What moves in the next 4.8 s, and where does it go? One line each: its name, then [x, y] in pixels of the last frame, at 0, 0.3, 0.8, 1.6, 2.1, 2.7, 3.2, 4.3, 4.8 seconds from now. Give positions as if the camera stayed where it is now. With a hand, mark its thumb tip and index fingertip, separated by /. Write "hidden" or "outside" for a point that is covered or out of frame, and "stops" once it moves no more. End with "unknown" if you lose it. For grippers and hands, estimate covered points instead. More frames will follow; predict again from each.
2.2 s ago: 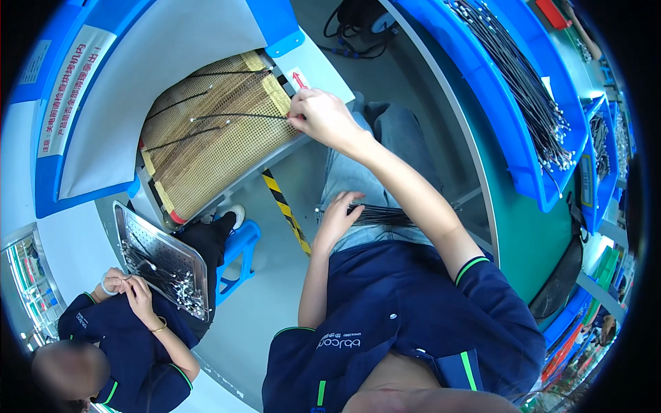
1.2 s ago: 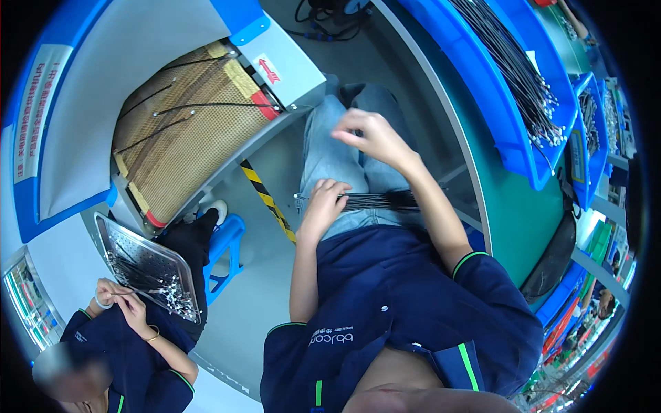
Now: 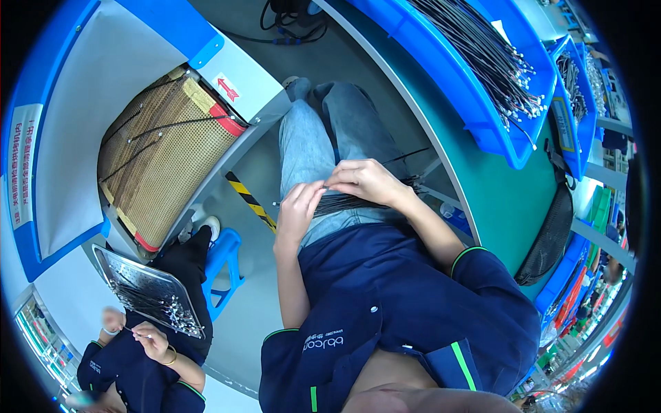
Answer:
black cable with white connectors: [362, 171] [361, 172] [356, 172] [329, 170] [302, 166] [297, 169] [295, 171] [226, 161] [164, 144]
left hand: [323, 192]/[319, 184] [320, 194]/[317, 189] [306, 195]/[304, 191] [317, 174]/[314, 163] [269, 185]/[270, 177] [266, 187]/[266, 179] [264, 187]/[265, 179] [304, 181]/[304, 173] [327, 197]/[327, 187]
right hand: [335, 191]/[331, 184] [337, 190]/[333, 183] [346, 182]/[340, 175] [337, 173]/[334, 165] [358, 156]/[358, 150] [355, 158]/[358, 152] [357, 162]/[358, 151] [290, 150]/[292, 142] [207, 135]/[211, 127]

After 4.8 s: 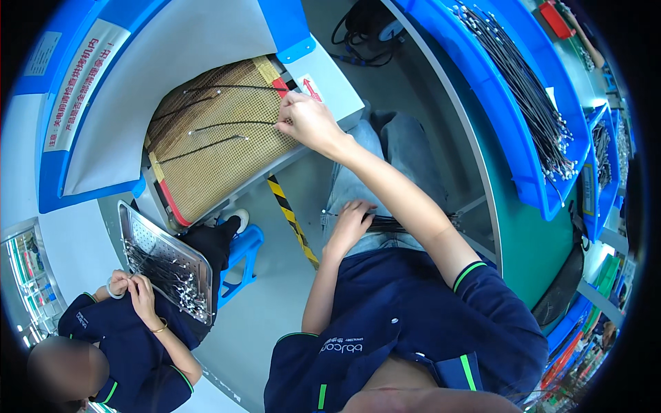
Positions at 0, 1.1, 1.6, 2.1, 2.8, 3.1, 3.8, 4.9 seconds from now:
black cable with white connectors: [242, 122] [284, 101] stops
black cable with white connectors: hidden hidden [387, 202] [410, 196] [409, 190] [409, 190] [410, 190] [404, 186]
left hand: [371, 216]/[373, 207] [373, 218]/[377, 211] [345, 208]/[345, 202] [363, 206]/[361, 196] [360, 202]/[358, 197] [360, 202]/[359, 197] [359, 201]/[361, 195] [347, 195]/[342, 185]
right hand: [279, 128]/[284, 122] [384, 208]/[385, 202] [408, 207]/[404, 203] [381, 204]/[378, 197] [391, 199]/[390, 194] [392, 199]/[391, 193] [390, 198]/[389, 192] [401, 192]/[399, 185]

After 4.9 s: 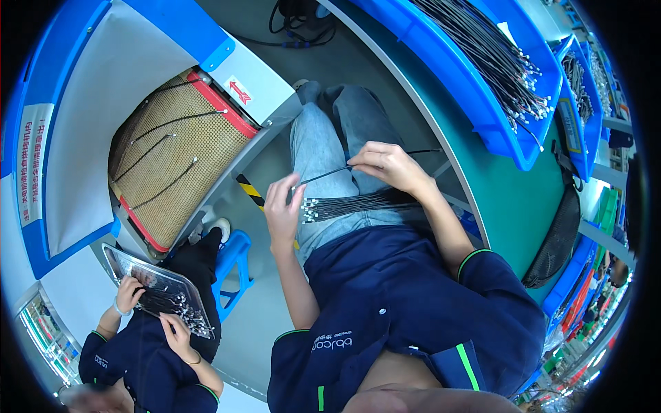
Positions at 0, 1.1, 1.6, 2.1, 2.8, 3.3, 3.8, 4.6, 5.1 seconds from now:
black cable with white connectors: [359, 163] [309, 171] [309, 171] [304, 174] [263, 173] [166, 149] [168, 141] [179, 125] [179, 125]
black cable with white connectors: hidden hidden hidden hidden hidden hidden hidden [344, 194] [357, 181]
left hand: [303, 185]/[295, 176] [272, 190]/[273, 180] [270, 190]/[271, 182] [271, 188]/[271, 180] [286, 180]/[283, 170] [330, 198]/[329, 187] [336, 202]/[331, 188] [329, 197]/[332, 190] [312, 198]/[313, 190]
right hand: [357, 170]/[353, 163] [369, 157]/[368, 150] [367, 159]/[371, 154] [370, 160]/[372, 145] [332, 156]/[332, 148] [229, 131]/[231, 126] [215, 126]/[218, 122] [351, 190]/[351, 183] [364, 186]/[361, 180]

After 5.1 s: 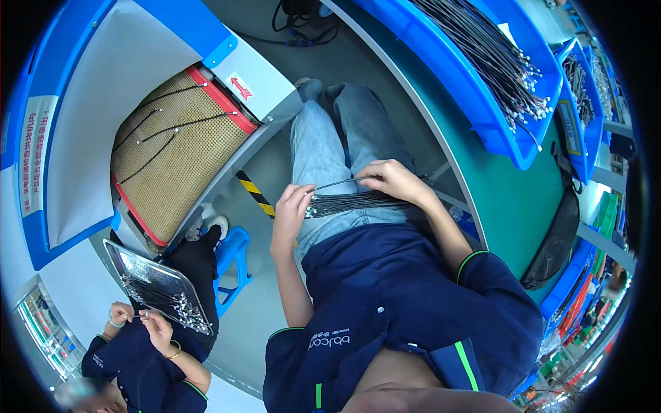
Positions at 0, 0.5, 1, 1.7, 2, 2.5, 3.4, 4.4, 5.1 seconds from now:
black cable with white connectors: [356, 179] [363, 176] [366, 169] [361, 172] [362, 160] [344, 166] [311, 168] [310, 169] [303, 169]
left hand: [311, 195]/[312, 187] [313, 190]/[309, 184] [318, 192]/[315, 187] [313, 188]/[312, 184] [304, 184]/[300, 178] [318, 174]/[318, 163] [268, 186]/[269, 179] stops
right hand: [363, 184]/[360, 178] [343, 184]/[340, 177] [343, 184]/[339, 177] [348, 180]/[343, 172] [360, 166]/[357, 157] [337, 175]/[341, 166] [362, 159]/[363, 154] [363, 162]/[365, 156] [355, 161]/[357, 147]

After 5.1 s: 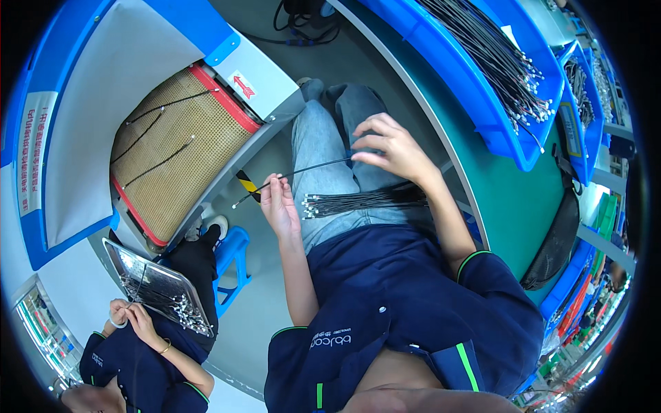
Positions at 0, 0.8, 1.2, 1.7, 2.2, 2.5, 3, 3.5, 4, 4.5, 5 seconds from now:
black cable with white connectors: [305, 169] [203, 139] [182, 128] [193, 113] stops
black cable with white connectors: hidden hidden hidden hidden hidden hidden [363, 191] [377, 181] [375, 182] [371, 179] [362, 160]
left hand: [270, 182]/[272, 174] [330, 191]/[328, 180] [336, 198]/[335, 187] [337, 199]/[338, 190] [327, 196]/[328, 188] [312, 199]/[312, 192] [314, 196]/[315, 192] [328, 197]/[326, 192] [329, 196]/[327, 190] [320, 193]/[319, 188] [296, 180]/[283, 167]
right hand: [358, 161]/[360, 148] [265, 136]/[270, 128] [223, 124]/[229, 119] [235, 134]/[239, 126] [362, 199]/[364, 194] [365, 197]/[365, 194] [366, 195]/[365, 187] [344, 197]/[339, 190] [344, 196]/[341, 188] [348, 188]/[342, 182] [363, 165]/[366, 158]

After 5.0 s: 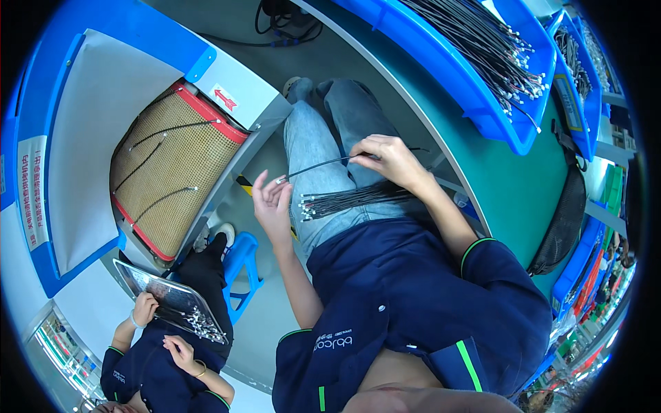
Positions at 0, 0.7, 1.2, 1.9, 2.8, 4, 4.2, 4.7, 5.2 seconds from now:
black cable with white connectors: [353, 157] [304, 171] [300, 174] [297, 172] [289, 176] [292, 176] [292, 175] [293, 176] [291, 170]
left hand: [289, 184]/[276, 172] [271, 191]/[271, 183] [266, 192]/[266, 184] [264, 189]/[264, 179] [264, 189]/[263, 180] [266, 189]/[266, 179] [266, 187]/[267, 179] [268, 187]/[267, 179] [276, 177]/[275, 168]
right hand: [353, 163]/[356, 155] [356, 159]/[358, 152] [355, 158]/[357, 154] [356, 161]/[360, 155] [361, 161]/[363, 148] [359, 155]/[359, 149] [359, 154]/[359, 149] [363, 159]/[363, 153] [338, 163]/[339, 153]

